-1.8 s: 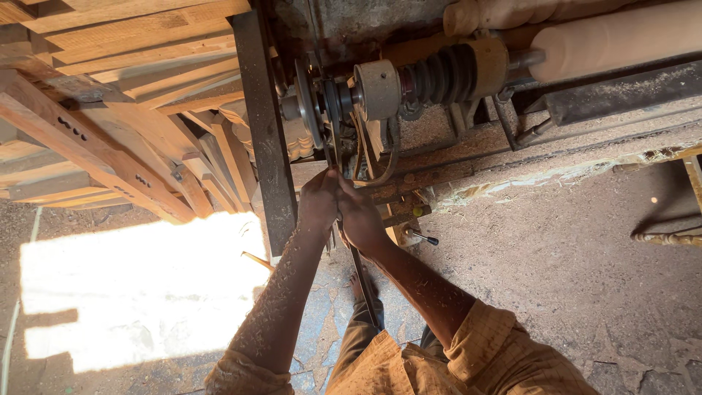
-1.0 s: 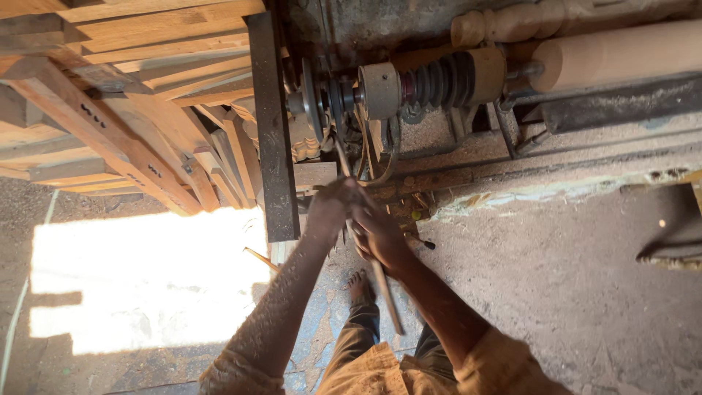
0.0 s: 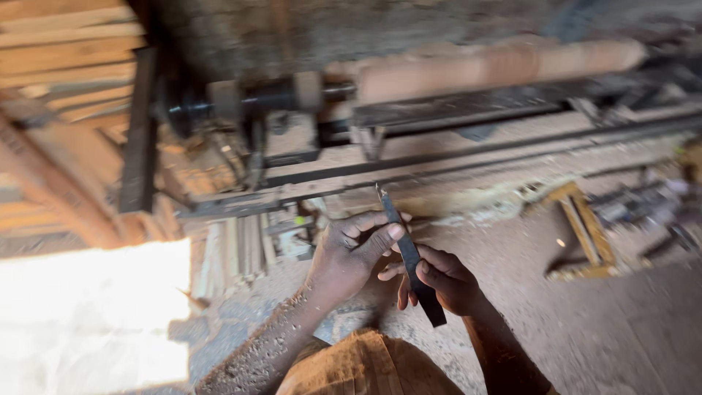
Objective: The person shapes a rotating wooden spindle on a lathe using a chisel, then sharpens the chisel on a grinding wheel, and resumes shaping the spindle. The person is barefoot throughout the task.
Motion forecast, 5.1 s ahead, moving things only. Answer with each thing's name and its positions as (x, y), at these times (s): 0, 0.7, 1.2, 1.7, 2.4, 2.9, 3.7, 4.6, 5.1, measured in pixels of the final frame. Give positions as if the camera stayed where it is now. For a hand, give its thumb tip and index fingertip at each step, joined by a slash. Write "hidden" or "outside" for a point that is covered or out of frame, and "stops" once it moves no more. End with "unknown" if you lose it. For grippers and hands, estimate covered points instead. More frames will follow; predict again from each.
long flat metal chisel: (409, 255) (539, 309) (601, 217) (589, 181) (572, 182) (568, 160) (570, 153) stops
left hand: (398, 232)/(407, 223) (519, 227)/(536, 266) (575, 142)/(602, 167) (576, 143)/(577, 151) (548, 138)/(538, 143) (535, 131)/(549, 118) (528, 124)/(545, 111) stops
right hand: (422, 264)/(393, 250) (541, 319)/(505, 312) (598, 239)/(562, 243) (590, 173)/(570, 188) (602, 231)/(589, 235) (598, 194)/(592, 178) (604, 174)/(593, 162) (605, 177)/(597, 167) (607, 182)/(593, 167)

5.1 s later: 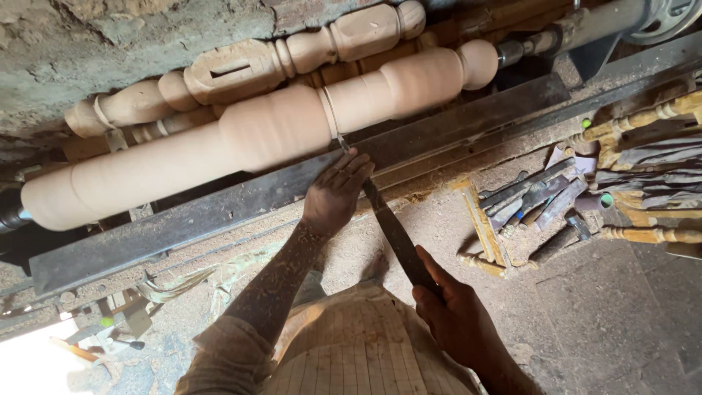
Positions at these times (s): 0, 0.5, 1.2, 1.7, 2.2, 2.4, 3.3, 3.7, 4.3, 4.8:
long flat metal chisel: (395, 233) (387, 234) (385, 235) (378, 232) (378, 236) (386, 236) (390, 225) (394, 228) (392, 226) (432, 220)
left hand: (360, 178)/(369, 168) (355, 177)/(368, 167) (356, 180)/(366, 169) (352, 183)/(364, 168) (356, 179)/(366, 167) (359, 176)/(371, 168) (358, 169)/(371, 160) (357, 174)/(371, 163) (350, 173)/(368, 161) (398, 167)/(413, 152)
right hand: (418, 294)/(420, 251) (407, 295)/(412, 251) (405, 300)/(410, 254) (398, 302)/(403, 260) (393, 300)/(404, 261) (396, 302)/(414, 257) (408, 290)/(421, 250) (412, 291)/(421, 247) (410, 286)/(416, 246) (445, 281)/(455, 245)

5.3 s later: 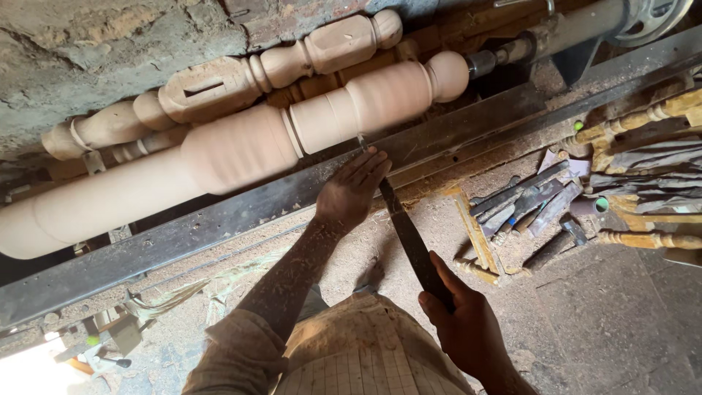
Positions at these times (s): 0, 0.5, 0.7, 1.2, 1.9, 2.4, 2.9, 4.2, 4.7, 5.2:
long flat metal chisel: (407, 232) (417, 223) (415, 227) (407, 230) (417, 226) (405, 230) (407, 230) (391, 234) (394, 234) (423, 221)
left hand: (366, 176)/(388, 162) (372, 171)/(388, 160) (372, 175)/(387, 166) (364, 182)/(383, 166) (376, 170)/(386, 160) (364, 178)/(382, 167) (374, 179)/(382, 170) (373, 185)/(378, 161) (375, 182)/(380, 160) (383, 174)/(391, 161)
right hand: (418, 294)/(433, 255) (438, 289)/(443, 243) (438, 291)/(444, 251) (424, 294)/(436, 254) (437, 287)/(441, 245) (423, 295)/(432, 256) (428, 296)/(438, 254) (396, 297)/(413, 255) (405, 295)/(418, 255) (448, 284)/(451, 235)

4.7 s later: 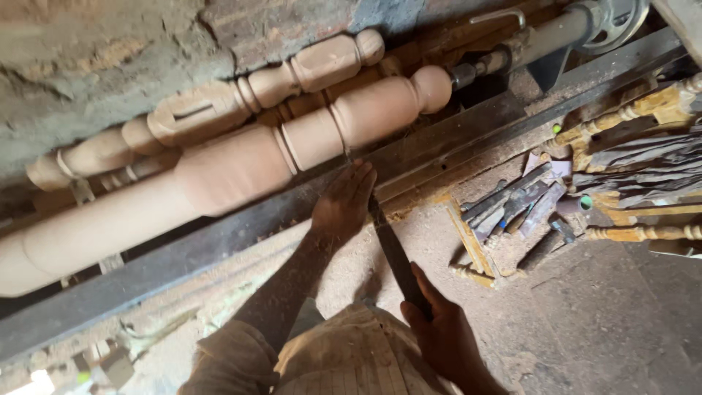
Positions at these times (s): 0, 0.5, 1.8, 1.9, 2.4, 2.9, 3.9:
long flat metal chisel: (391, 245) (418, 229) (381, 248) (379, 250) (378, 250) (374, 250) (381, 254)
left hand: (368, 194)/(372, 173) (375, 186)/(382, 173) (356, 197)/(368, 179) (357, 197)/(367, 178) (354, 198)/(365, 178) stops
right hand: (407, 304)/(416, 264) (448, 290)/(446, 242) (394, 311)/(405, 270) (390, 312)/(403, 270) (389, 311)/(401, 268) (381, 310)/(394, 270) (390, 327)/(408, 278)

